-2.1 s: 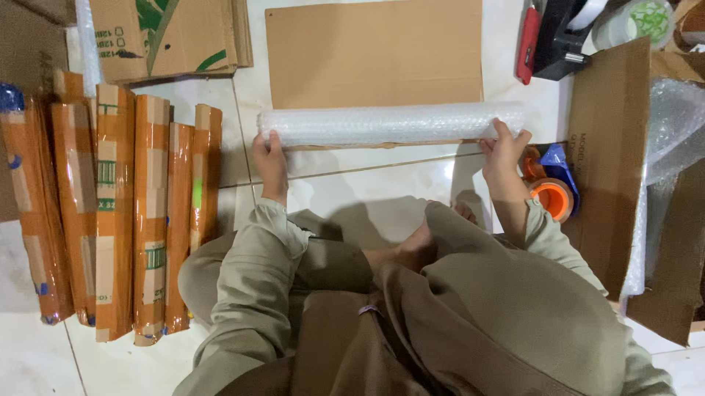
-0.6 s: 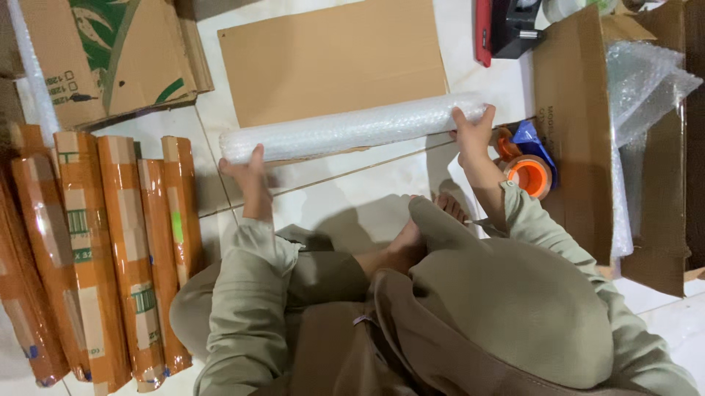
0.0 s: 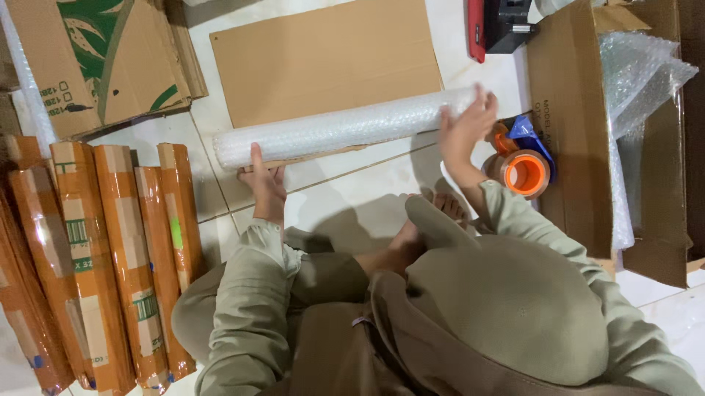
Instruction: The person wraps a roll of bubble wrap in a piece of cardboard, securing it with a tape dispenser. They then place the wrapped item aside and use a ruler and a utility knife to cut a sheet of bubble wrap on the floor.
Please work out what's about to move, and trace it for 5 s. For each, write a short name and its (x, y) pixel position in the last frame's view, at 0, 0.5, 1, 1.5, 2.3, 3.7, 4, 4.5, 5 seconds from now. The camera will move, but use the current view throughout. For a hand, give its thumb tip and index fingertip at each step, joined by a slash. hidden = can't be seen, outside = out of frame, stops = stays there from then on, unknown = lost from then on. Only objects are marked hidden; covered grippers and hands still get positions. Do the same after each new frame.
bubble wrap roll: (350, 126) (348, 125) (355, 129) (357, 140) (352, 142) (350, 122) (346, 124) (333, 127) (340, 150)
brown cardboard wrapping sheet: (327, 68) (327, 68) (327, 68) (327, 68) (329, 94) (343, 108) (339, 115) (322, 114) (330, 129)
left hand: (251, 141)/(238, 168) (246, 143)/(232, 169) (308, 156)/(311, 135) (312, 174)/(309, 145) (329, 171)/(308, 150) (330, 141)/(311, 139) (331, 143)/(312, 139) (330, 142)/(312, 137) (336, 166)/(317, 162)
right hand: (445, 113)/(480, 88) (375, 126)/(361, 115) (390, 137)/(371, 126) (384, 148)/(366, 135) (374, 156)/(376, 130) (364, 128)/(378, 107) (427, 89)/(421, 72) (348, 136)/(364, 122) (354, 159)/(368, 148)

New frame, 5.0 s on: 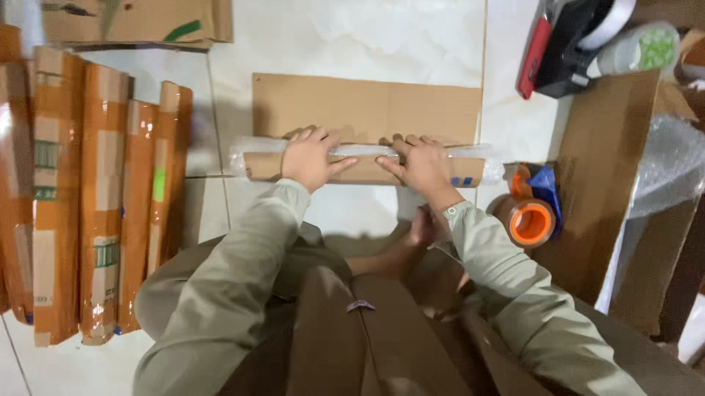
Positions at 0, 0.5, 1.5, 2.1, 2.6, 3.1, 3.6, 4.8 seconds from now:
brown cardboard wrapping sheet: (367, 130) (374, 123) (381, 142) (377, 143) (388, 148) (379, 146) (376, 138) (373, 114)
left hand: (357, 166)/(337, 155) (356, 155)/(341, 141) (342, 189)/(352, 147) (334, 179)/(344, 149) (339, 171)/(355, 152) (337, 179)/(347, 148) (319, 167)/(329, 152) (321, 166)/(329, 129)
right hand: (378, 165)/(394, 157) (379, 151)/(388, 115) (392, 181)/(393, 154) (482, 163)/(492, 165) (475, 159)/(489, 162) (399, 187)/(401, 151) (397, 192)/(399, 161) (404, 168)/(411, 133)

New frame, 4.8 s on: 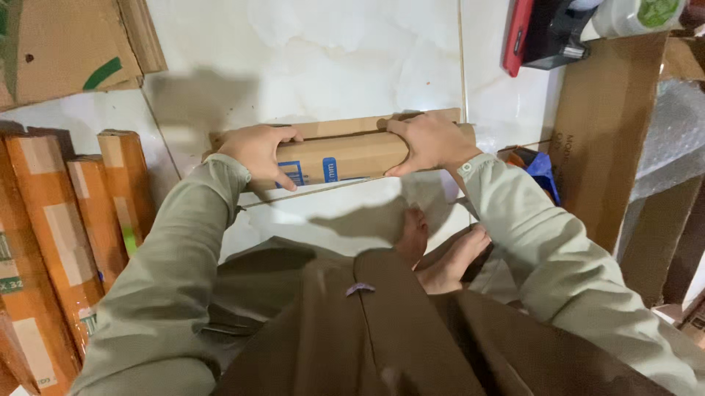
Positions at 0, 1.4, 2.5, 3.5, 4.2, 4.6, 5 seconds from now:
brown cardboard wrapping sheet: (342, 152) (340, 160) (340, 149) (348, 202) (347, 208) (345, 199) (349, 215)
left hand: (296, 197)/(299, 148) (306, 201)/(293, 156) (317, 149)/(296, 131) (345, 224)/(344, 184) (356, 214)/(339, 194) (355, 209)/(332, 195) (321, 227)/(279, 251)
right hand: (388, 182)/(391, 139) (383, 193)/(398, 152) (379, 163)/(381, 115) (376, 226)/(393, 196) (349, 241)/(367, 201) (352, 218)/(350, 184) (358, 232)/(347, 210)

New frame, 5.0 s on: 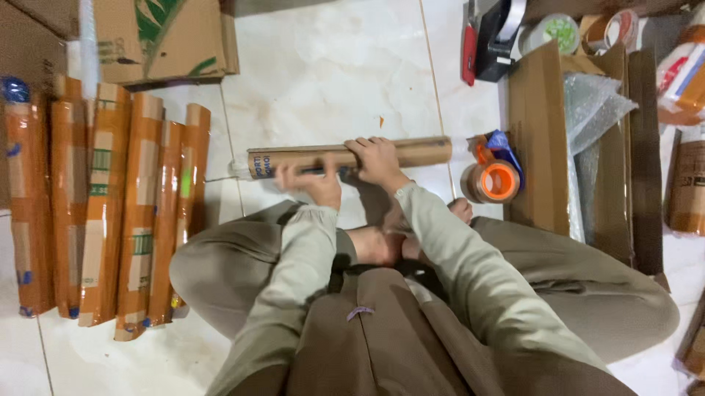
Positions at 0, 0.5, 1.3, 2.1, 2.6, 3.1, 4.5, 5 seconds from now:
brown cardboard wrapping sheet: (349, 157) (351, 135) (354, 150) (352, 141) (352, 132) (353, 135) (348, 112) (351, 130)
left hand: (328, 158)/(296, 166) (333, 154)/(287, 174) (358, 171)/(356, 147) (353, 159)/(354, 135) (350, 165)/(349, 137) (350, 171)/(346, 138) (351, 109)/(340, 104) (356, 144)/(345, 122)
right hand: (356, 173)/(348, 152) (366, 147)/(350, 128) (363, 169)/(365, 143) (353, 159)/(372, 134) (368, 164)/(373, 133) (370, 166)/(371, 136) (355, 114)/(362, 89) (364, 143)/(376, 116)

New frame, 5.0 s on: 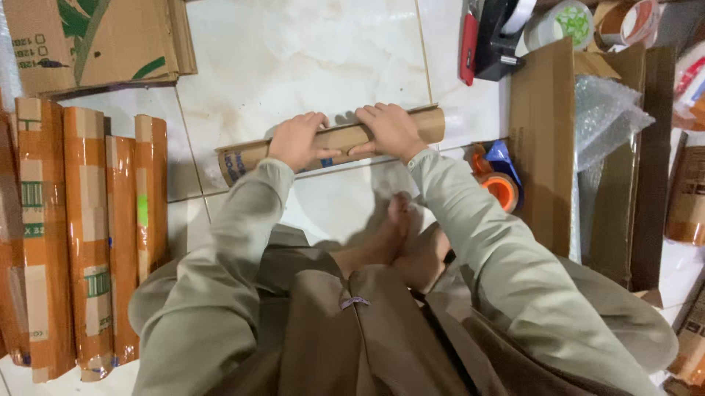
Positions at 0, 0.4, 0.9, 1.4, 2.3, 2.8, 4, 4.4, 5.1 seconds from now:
brown cardboard wrapping sheet: (333, 143) (339, 170) (342, 173) (337, 171) (333, 155) (334, 161) (322, 135) (309, 129) (313, 133)
orange and blue tape dispenser: (497, 178) (497, 178) (481, 179) (424, 176) (356, 185) (355, 194) (336, 155) (321, 133) (333, 171)
left hand: (339, 159)/(326, 133) (335, 192)/(344, 170) (341, 191)/(347, 178) (338, 187)/(333, 180) (326, 171)/(322, 153) (329, 184)/(325, 159) (306, 154)/(284, 124) (296, 141)/(294, 120) (314, 152)/(298, 132)
right hand: (349, 159)/(362, 127) (353, 192)/(370, 173) (498, 191)/(509, 175) (415, 190)/(436, 154) (347, 215)/(357, 174) (352, 231)/(354, 187) (331, 188)/(334, 146) (315, 142)/(317, 113) (334, 200)/(333, 167)

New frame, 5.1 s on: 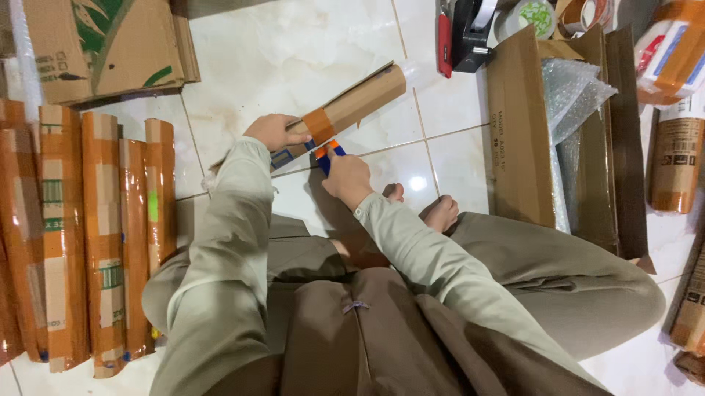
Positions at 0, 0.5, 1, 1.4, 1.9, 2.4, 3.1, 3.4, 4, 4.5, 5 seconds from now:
brown cardboard wrapping sheet: (311, 126) (313, 161) (320, 159) (320, 151) (328, 163) (314, 146) (314, 148) (305, 130) (300, 108) (300, 123) (304, 147)
orange and blue tape dispenser: (331, 161) (434, 192) (414, 146) (411, 134) (425, 158) (395, 114) (410, 138) (390, 105) (401, 132) (393, 145) (421, 197)
left hand: (313, 142)/(297, 128) (360, 183)/(358, 143) (372, 167)/(378, 131) (377, 141)/(375, 127) (398, 158)/(376, 145) (377, 127)/(377, 115) (383, 140)/(366, 112) (362, 130)/(364, 102) (375, 112)/(358, 95) (376, 130)/(364, 91) (244, 195)/(228, 151)
right hand: (333, 185)/(330, 156) (430, 199)/(435, 173) (407, 168)/(411, 139) (404, 149)/(409, 124) (420, 185)/(425, 151) (389, 115)/(395, 93) (402, 164)/(410, 127) (383, 110)/(389, 85) (395, 149)/(400, 121) (391, 156)/(394, 137) (414, 201)/(428, 168)

